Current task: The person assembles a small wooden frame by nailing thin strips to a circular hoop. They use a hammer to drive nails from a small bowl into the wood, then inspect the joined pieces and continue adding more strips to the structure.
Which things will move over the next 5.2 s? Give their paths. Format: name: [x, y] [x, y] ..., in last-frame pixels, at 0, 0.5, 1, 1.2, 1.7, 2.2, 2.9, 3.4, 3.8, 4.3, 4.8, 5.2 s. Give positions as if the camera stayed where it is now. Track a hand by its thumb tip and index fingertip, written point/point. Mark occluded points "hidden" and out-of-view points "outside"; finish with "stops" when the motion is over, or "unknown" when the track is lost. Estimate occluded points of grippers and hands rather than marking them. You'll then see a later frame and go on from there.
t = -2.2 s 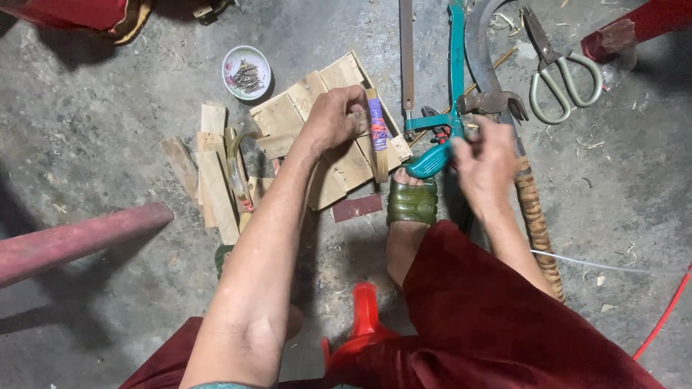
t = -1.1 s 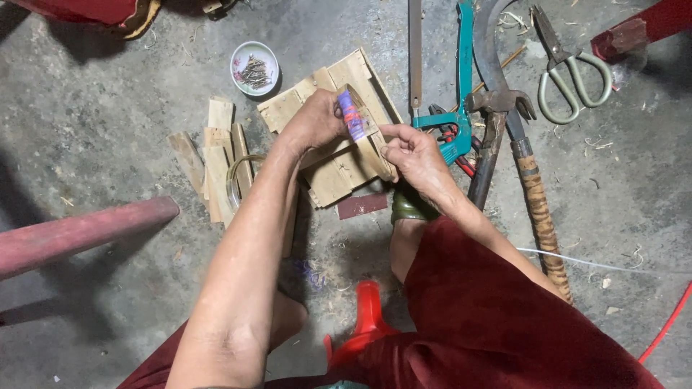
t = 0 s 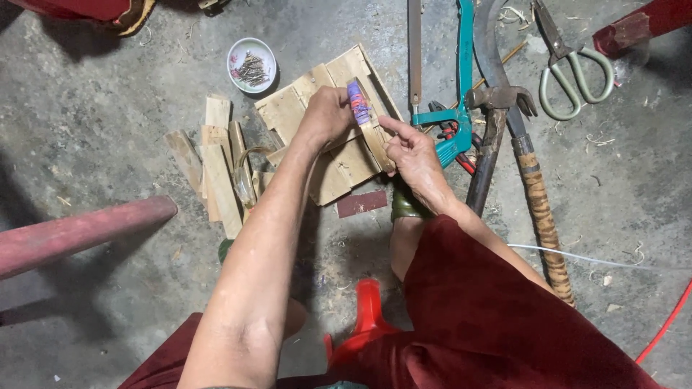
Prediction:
bamboo hoop with purple binding: [370, 125] [371, 118] [366, 112] [375, 105] [375, 106] [377, 102] [375, 106] [373, 109] [371, 112] [368, 115] [375, 131] [347, 141]
flat pale wooden strip: [322, 143] [307, 144] [310, 144] [312, 142] [310, 142] [313, 139] [312, 140] [310, 142] [309, 143] [309, 145] [307, 144] [293, 152]
claw hammer: [490, 144] [490, 144] [490, 144] [494, 136] [482, 141] [352, 151] [365, 137] [428, 131] [492, 138] [495, 160] stops
left hand: [359, 109]/[368, 110] [343, 106]/[346, 95] [347, 117]/[357, 116] [357, 119]/[357, 113] [355, 116]/[358, 115] [350, 116]/[353, 109] [348, 118]/[353, 114] [354, 119]/[347, 94] [357, 105]/[360, 82] [363, 100]/[361, 87] [369, 108]/[366, 92] [369, 119]/[362, 102]
right hand: [389, 147]/[385, 119] [388, 145]/[380, 115] [483, 142]/[525, 119] [483, 149]/[503, 136] [481, 147]/[490, 136] [407, 131]/[408, 115] [402, 130]/[400, 112] [456, 116]/[445, 110] [489, 137]/[498, 133] [474, 121]/[475, 121] [380, 129]/[375, 118] [366, 132]/[373, 124]

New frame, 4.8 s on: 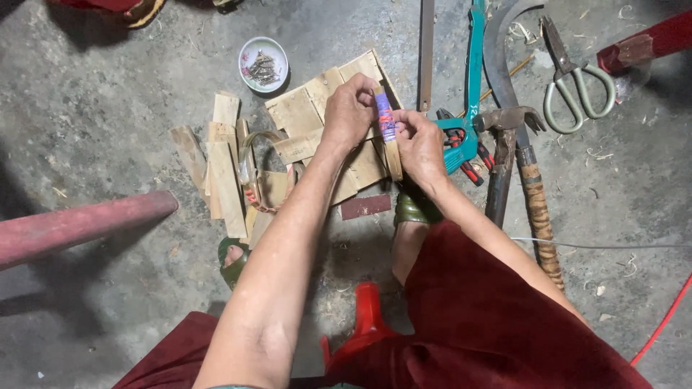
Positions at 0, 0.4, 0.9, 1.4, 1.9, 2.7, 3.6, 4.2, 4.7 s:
bamboo hoop with purple binding: [387, 132] [361, 140] [379, 153] [384, 150] [381, 158] [415, 201] [380, 152] [251, 380] outside
bamboo hoop with orange-red binding: [266, 173] [261, 177] [265, 215] [254, 228] [263, 252] [262, 319] [283, 312] outside outside
flat pale wooden strip: [319, 142] [307, 148] [335, 171] [346, 169] [337, 176] [359, 237] [328, 191] [120, 371] hidden
left hand: [382, 109]/[380, 93] [384, 119]/[379, 102] [372, 134]/[373, 126] [375, 139]/[374, 132] [377, 160]/[369, 151] [437, 223]/[431, 205] [376, 128]/[361, 86] unknown
right hand: [392, 130]/[387, 119] [380, 132]/[387, 124] [389, 148]/[390, 127] [399, 141]/[397, 128] [390, 156]/[384, 139] [450, 224]/[429, 183] [433, 143]/[426, 82] [376, 332]/[326, 252] unknown

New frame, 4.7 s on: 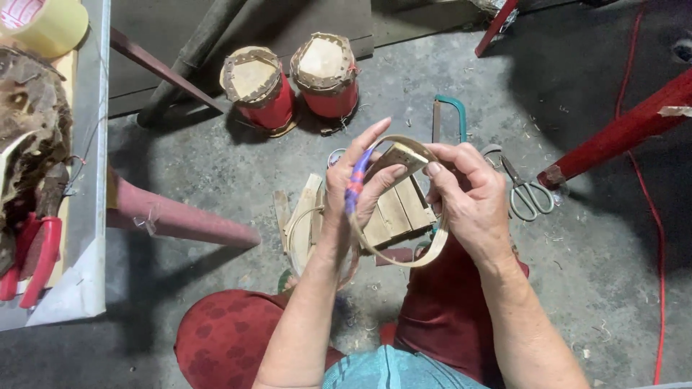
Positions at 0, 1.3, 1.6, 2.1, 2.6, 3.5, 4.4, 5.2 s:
bamboo hoop with purple binding: [397, 201] [452, 168] [443, 177] [430, 177] [460, 182] [431, 185] [410, 175] [393, 196]
bamboo hoop with orange-red binding: [322, 249] [334, 219] [324, 227] [323, 236] [336, 224] [362, 248] [366, 268] [393, 232]
flat pale wooden strip: [384, 173] [388, 159] [388, 156] [387, 155] [404, 169] [388, 192] [381, 210] [389, 166]
left hand: [404, 169]/[384, 122] [391, 158]/[385, 143] [397, 160]/[387, 147] [391, 154]/[379, 141] [413, 175]/[405, 148] [407, 173]/[404, 172] [393, 178]/[389, 177] [395, 149]/[395, 149]
right hand: [434, 164]/[425, 146] [441, 174]/[428, 145] [439, 179]/[426, 151] [432, 182]/[418, 160] [420, 173]/[420, 153] [429, 162]/[411, 156] [424, 188]/[422, 191] [479, 231]/[493, 230]

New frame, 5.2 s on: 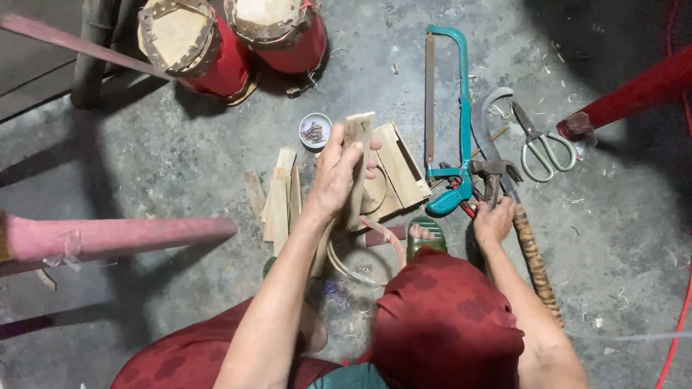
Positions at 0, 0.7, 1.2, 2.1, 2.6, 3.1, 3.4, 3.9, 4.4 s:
bamboo hoop with orange-red binding: [365, 252] [343, 229] [310, 231] [341, 239] [329, 226] [302, 223] [303, 242] [339, 248] [362, 272]
flat pale wooden strip: [356, 164] [355, 119] [371, 128] [385, 125] [411, 125] [390, 130] [379, 132] [377, 148] [376, 147]
claw hammer: [492, 189] [484, 190] [456, 232] [434, 209] [455, 214] [451, 197] [473, 198] [461, 202] [441, 200]
left hand: [360, 142]/[363, 138] [343, 127]/[365, 111] [365, 145]/[379, 109] [373, 140]/[393, 112] [402, 146]/[407, 116] [385, 150]/[382, 128] [368, 153]/[379, 129] [374, 168]/[386, 133] [367, 162]/[389, 141]
right hand: [482, 203]/[498, 200] [496, 161]/[450, 175] [468, 169]/[433, 192] [440, 183]/[425, 205] [456, 187]/[435, 202] [450, 176]/[426, 197] [480, 173]/[439, 196] [440, 201]/[433, 206] [415, 201]/[440, 235]

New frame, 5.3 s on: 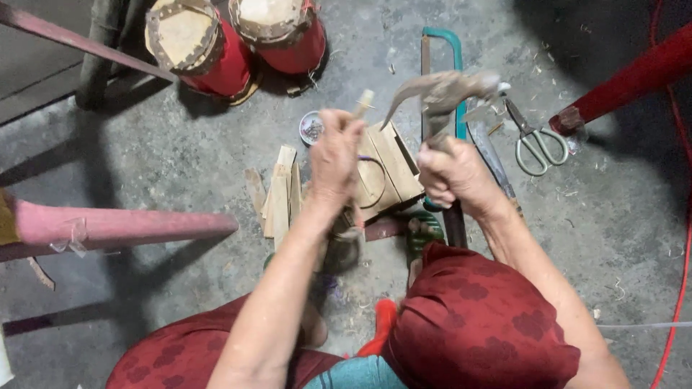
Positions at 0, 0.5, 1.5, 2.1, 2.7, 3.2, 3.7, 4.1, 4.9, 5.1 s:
bamboo hoop with purple binding: [363, 182] [363, 182] [360, 164] [379, 138] [381, 133] [403, 129] [388, 138] [376, 149] [384, 147] [387, 145]
bamboo hoop with orange-red binding: [341, 221] [333, 238] [318, 236] [302, 215] [301, 201] [305, 198] [302, 200] [306, 200] [316, 237] [316, 238]
flat pale wooden strip: [354, 135] [314, 173] [318, 168] [349, 176] [356, 172] [359, 172] [360, 177] [359, 176] [349, 179] [352, 182]
claw hammer: [441, 132] [493, 170] [494, 187] stops
left hand: [361, 120]/[352, 123] [312, 146]/[311, 142] [317, 142]/[309, 135] [366, 164]/[366, 155] [374, 163]/[377, 148] [376, 162]/[380, 149] [379, 162]/[379, 152] [381, 161]/[380, 153] [362, 150]/[362, 147] [362, 156]/[362, 152]
right hand: [414, 148]/[434, 173] [477, 180]/[478, 182] [383, 160]/[386, 159] [394, 158]/[395, 150] [396, 161]/[394, 153] [396, 160]/[397, 153] [398, 162]/[396, 150] [396, 167]/[391, 155] [399, 168]/[395, 155] [392, 165]/[392, 157]

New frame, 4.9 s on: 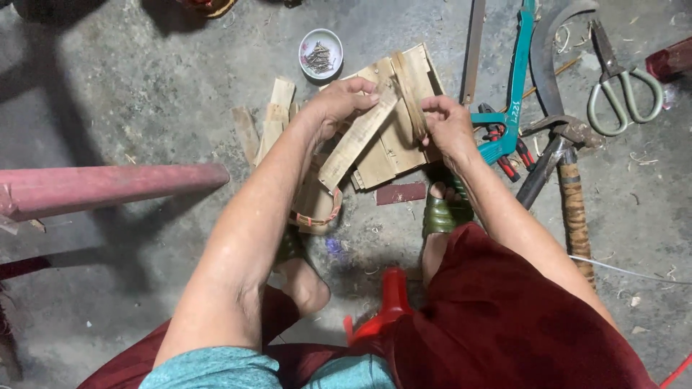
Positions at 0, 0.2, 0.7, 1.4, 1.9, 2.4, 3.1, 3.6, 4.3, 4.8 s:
bamboo hoop with purple binding: [409, 97] [414, 94] [439, 77] [445, 85] stops
bamboo hoop with orange-red binding: [315, 205] [315, 206] [365, 162] [367, 222] [254, 253] hidden hidden outside [363, 101] [379, 120]
flat pale wooden strip: [358, 134] [362, 138] [345, 120] [297, 79] hidden outside outside outside [488, 46] [424, 103]
left hand: [377, 95]/[378, 91] [377, 103]/[377, 98] [329, 87]/[331, 87] [253, 18]/[246, 12] [41, 211]/[186, 76] unknown
right hand: [425, 123]/[421, 105] [416, 119]/[418, 107] [420, 129]/[415, 119] [337, 168]/[325, 154] [172, 202]/[145, 141] unknown

